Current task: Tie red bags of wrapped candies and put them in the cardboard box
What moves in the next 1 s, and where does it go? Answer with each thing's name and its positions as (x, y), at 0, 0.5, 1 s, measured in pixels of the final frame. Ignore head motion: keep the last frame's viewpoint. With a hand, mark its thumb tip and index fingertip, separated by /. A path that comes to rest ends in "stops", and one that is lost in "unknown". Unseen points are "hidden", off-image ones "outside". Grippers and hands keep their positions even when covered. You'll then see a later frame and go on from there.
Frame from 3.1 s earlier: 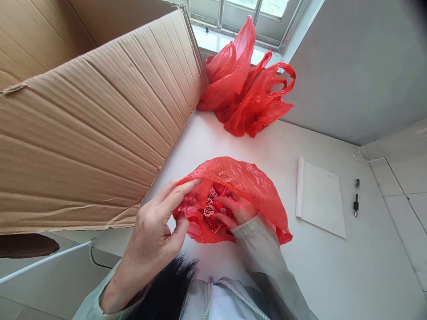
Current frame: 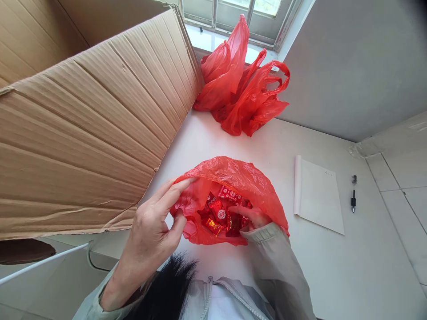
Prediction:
left hand: (179, 206)/(197, 182) (181, 206)/(198, 179) (188, 209)/(204, 179)

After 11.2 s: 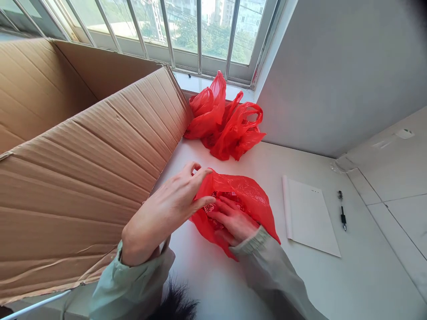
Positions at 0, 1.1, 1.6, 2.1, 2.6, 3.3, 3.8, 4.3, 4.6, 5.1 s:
open red plastic bag: (234, 209) hidden (223, 207) (221, 212) (223, 211) (225, 224) (220, 227) stops
pile of red wrapped candies: (217, 209) hidden (225, 210) (223, 210) (227, 215) (231, 233) (227, 234) (228, 232) (223, 234) (224, 233)

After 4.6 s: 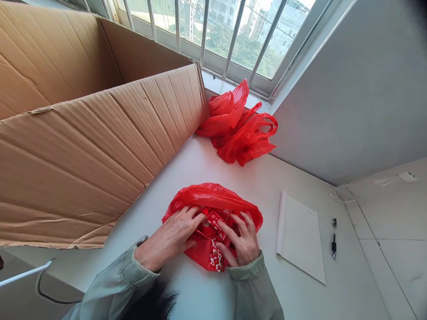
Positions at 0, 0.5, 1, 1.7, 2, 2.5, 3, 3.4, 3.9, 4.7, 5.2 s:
open red plastic bag: (213, 222) (214, 224) (219, 220) (217, 232) (218, 231) (221, 227) (218, 229) (218, 234) stops
pile of red wrapped candies: (215, 233) (216, 232) (220, 223) (222, 234) (222, 233) (217, 230) (215, 227) (211, 235) (213, 237) stops
left hand: (192, 236)/(211, 222) (191, 238)/(199, 240) (196, 199)/(216, 189) (204, 202)/(217, 195) (207, 205)/(213, 206) (200, 242)/(199, 241) (199, 237)/(205, 234) (186, 243)/(173, 249) (182, 238)/(182, 245) (179, 238)/(187, 244) (185, 237)/(199, 228)
right hand: (225, 240)/(223, 224) (235, 236)/(224, 223) (235, 217)/(236, 200) (243, 217)/(241, 212) (237, 212)/(236, 202) (222, 240)/(216, 232) (207, 244)/(207, 233) (216, 246)/(212, 240) (227, 248)/(220, 244) (244, 249)/(236, 243) (238, 251)/(231, 244)

